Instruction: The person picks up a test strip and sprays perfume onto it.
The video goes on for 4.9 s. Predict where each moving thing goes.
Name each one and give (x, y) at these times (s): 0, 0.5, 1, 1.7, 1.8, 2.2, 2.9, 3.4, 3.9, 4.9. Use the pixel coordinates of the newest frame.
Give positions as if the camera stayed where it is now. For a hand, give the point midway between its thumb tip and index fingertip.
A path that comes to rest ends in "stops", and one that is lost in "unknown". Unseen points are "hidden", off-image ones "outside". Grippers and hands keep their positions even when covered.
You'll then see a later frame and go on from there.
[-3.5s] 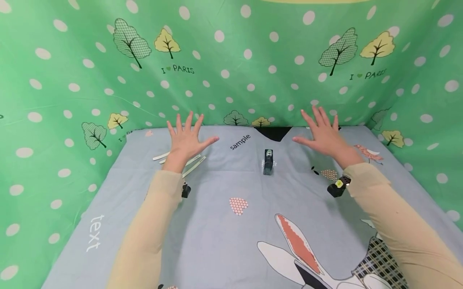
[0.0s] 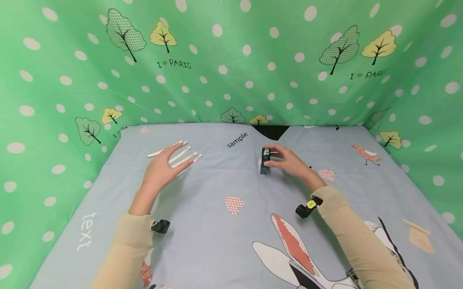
white paper test strip: (187, 166) (187, 166) (187, 166) (187, 166) (187, 166) (187, 166) (189, 166) (190, 166) (192, 164) (199, 159)
left hand: (183, 151) (176, 158) (173, 162) (173, 166) (173, 167) (171, 170) (169, 177) (170, 176) (171, 173) (179, 167)

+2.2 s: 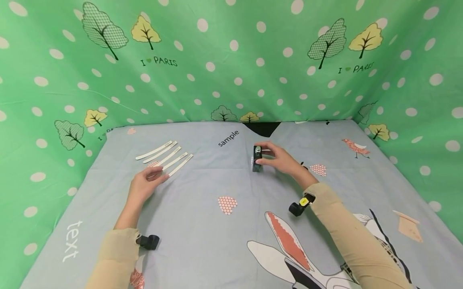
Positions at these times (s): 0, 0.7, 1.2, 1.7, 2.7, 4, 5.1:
dark glass perfume bottle: (258, 158) (257, 159) (257, 159) (257, 159) (258, 158) (265, 145) (256, 153)
white paper test strip: (177, 168) (178, 168) (180, 167) (181, 165) (189, 159) (199, 152) (212, 142)
left hand: (160, 172) (159, 180) (159, 178) (160, 176) (168, 169) (179, 161) (192, 150)
right hand: (254, 152) (254, 152) (254, 153) (254, 153) (254, 153) (263, 139) (246, 149)

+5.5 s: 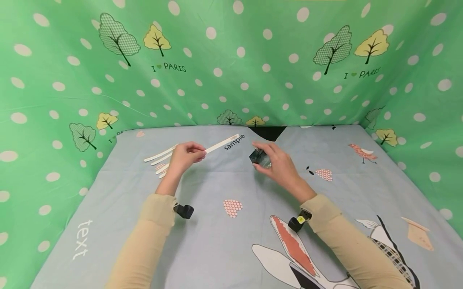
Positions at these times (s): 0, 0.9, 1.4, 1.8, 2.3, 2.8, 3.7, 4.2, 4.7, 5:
white paper test strip: (220, 144) (218, 136) (217, 133) (214, 131) (213, 133) (212, 137) stops
left hand: (201, 151) (199, 143) (199, 139) (197, 138) (195, 139) (196, 141) (192, 143) (183, 145) (171, 151) (163, 156)

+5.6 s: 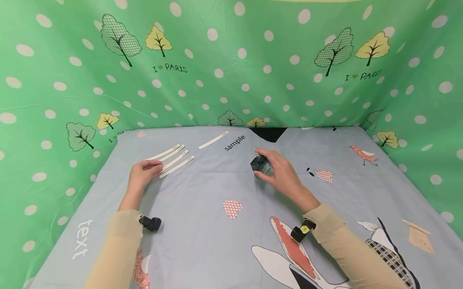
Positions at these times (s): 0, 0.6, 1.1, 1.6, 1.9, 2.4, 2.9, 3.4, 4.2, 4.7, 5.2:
white paper test strip: (177, 167) (177, 167) (175, 165) (178, 166) (179, 164) (181, 161) (190, 158) (199, 156) (214, 151) (220, 150) (225, 150)
left hand: (157, 165) (156, 174) (156, 177) (158, 178) (158, 178) (162, 173) (169, 170) (180, 165) (193, 158) (199, 155) (203, 155)

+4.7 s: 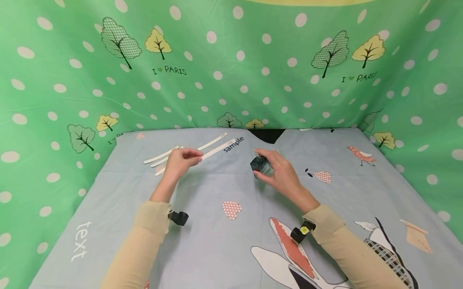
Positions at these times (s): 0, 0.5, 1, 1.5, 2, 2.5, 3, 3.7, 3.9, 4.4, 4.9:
dark glass perfume bottle: (262, 165) (262, 166) (263, 164) (264, 166) (265, 166) (266, 166) (266, 167) (267, 167) stops
right hand: (253, 162) (254, 163) (254, 162) (255, 163) (257, 163) (258, 163) (258, 163) (259, 164) stops

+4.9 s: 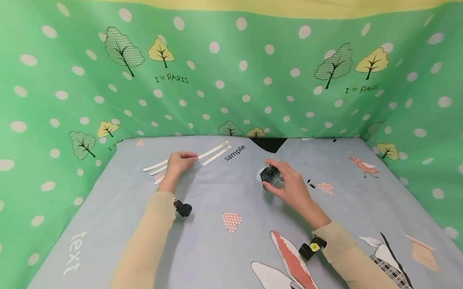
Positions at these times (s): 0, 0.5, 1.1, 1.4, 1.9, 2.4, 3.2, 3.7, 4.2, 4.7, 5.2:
white paper test strip: (161, 179) (161, 179) (161, 179) (161, 179) (161, 179) (168, 176) (169, 174) (172, 175) (175, 174) (189, 164) (212, 164)
left hand: (193, 157) (175, 158) (157, 167) (153, 170) (151, 176) (154, 180) (152, 182) (152, 182) (158, 178) (171, 166) (189, 165)

